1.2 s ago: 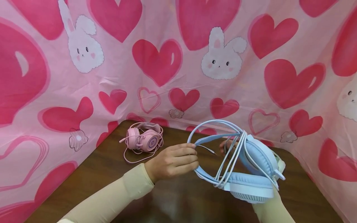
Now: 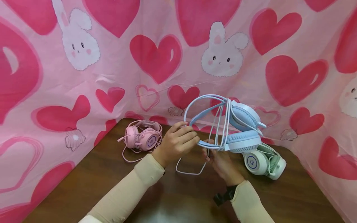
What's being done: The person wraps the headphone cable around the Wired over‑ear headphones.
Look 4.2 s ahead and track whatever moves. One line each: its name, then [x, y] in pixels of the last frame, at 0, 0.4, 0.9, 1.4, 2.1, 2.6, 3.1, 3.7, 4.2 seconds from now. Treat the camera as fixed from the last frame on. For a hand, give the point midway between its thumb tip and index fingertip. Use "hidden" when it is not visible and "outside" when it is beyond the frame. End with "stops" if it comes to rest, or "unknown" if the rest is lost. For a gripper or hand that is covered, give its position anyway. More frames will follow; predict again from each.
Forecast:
light blue wired headphones: [226, 126] [213, 116] [209, 112] [201, 109] [201, 114] [213, 125] [222, 137] [233, 151] [230, 157]
left hand: [198, 139] [188, 131] [185, 127] [182, 124] [184, 128] [193, 136] [197, 142] [202, 149] [199, 155]
right hand: [208, 146] [199, 147] [199, 152] [198, 162] [229, 156] [244, 148] [264, 132] [266, 131] [262, 132]

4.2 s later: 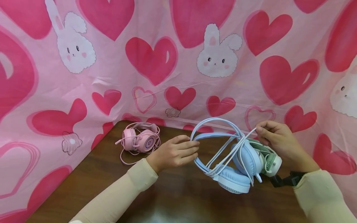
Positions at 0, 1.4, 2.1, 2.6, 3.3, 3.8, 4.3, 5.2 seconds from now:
light blue wired headphones: [227, 157] [239, 166] [242, 160] [236, 148] [228, 135] [224, 130] [218, 125] [209, 123]
left hand: [197, 155] [195, 161] [200, 161] [199, 155] [197, 145] [197, 142] [194, 138] [189, 133]

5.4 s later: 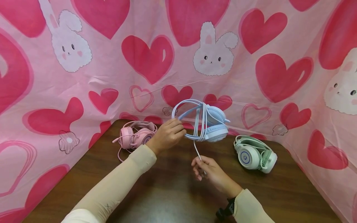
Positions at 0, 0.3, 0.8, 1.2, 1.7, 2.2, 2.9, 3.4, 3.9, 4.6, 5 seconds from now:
light blue wired headphones: [204, 122] [203, 128] [205, 138] [206, 146] [207, 153] [209, 154] [210, 157] [211, 158] [209, 160] [201, 160] [202, 158]
left hand: [184, 132] [184, 136] [185, 145] [186, 148] [189, 152] [191, 154] [189, 154] [185, 155] [182, 154] [177, 148] [175, 149]
right hand: [195, 165] [200, 162] [204, 159] [205, 158] [208, 156] [209, 151] [218, 149] [226, 149] [223, 152] [218, 157] [219, 156]

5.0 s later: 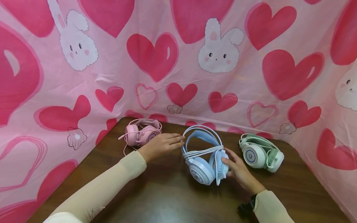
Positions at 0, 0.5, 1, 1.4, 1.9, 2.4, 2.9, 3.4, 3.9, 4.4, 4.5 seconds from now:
light blue wired headphones: [206, 156] [212, 151] [213, 148] [214, 146] [213, 145] [211, 147] [211, 149] stops
pink wired headphones: [143, 133] [143, 133] [143, 133] [143, 133] [143, 133] [143, 133] [143, 134] [148, 132] [163, 135] [175, 137] [178, 136]
left hand: [179, 147] [156, 139] [137, 132] [132, 126] [133, 124] [137, 124] [136, 125] [138, 123] [151, 124] [163, 125] [165, 124]
right hand: [223, 154] [227, 149] [229, 144] [230, 142] [230, 142] [229, 142] [232, 146] [234, 145] [225, 144] [207, 145] [204, 146]

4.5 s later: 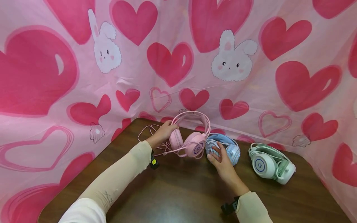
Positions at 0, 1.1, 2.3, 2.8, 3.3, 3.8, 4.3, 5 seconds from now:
pink wired headphones: [190, 136] [207, 139] [207, 157] [207, 159] [200, 151] [202, 156] [208, 162] [212, 167]
left hand: [177, 126] [188, 129] [182, 159] [179, 161] [172, 156] [172, 157] [176, 161] [178, 163]
right hand: [214, 149] [224, 144] [227, 150] [229, 147] [240, 161] [239, 153] [223, 151] [221, 143]

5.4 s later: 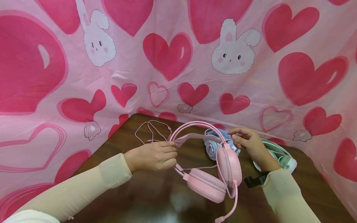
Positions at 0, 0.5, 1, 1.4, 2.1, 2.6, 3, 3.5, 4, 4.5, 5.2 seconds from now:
pink wired headphones: [209, 163] [213, 153] [219, 139] [224, 131] [215, 119] [210, 115] [204, 114] [202, 116] [199, 117] [193, 120] [196, 129]
left hand: [171, 161] [173, 156] [183, 149] [192, 142] [192, 135] [189, 131] [186, 128] [183, 128] [179, 128] [174, 130] [175, 135]

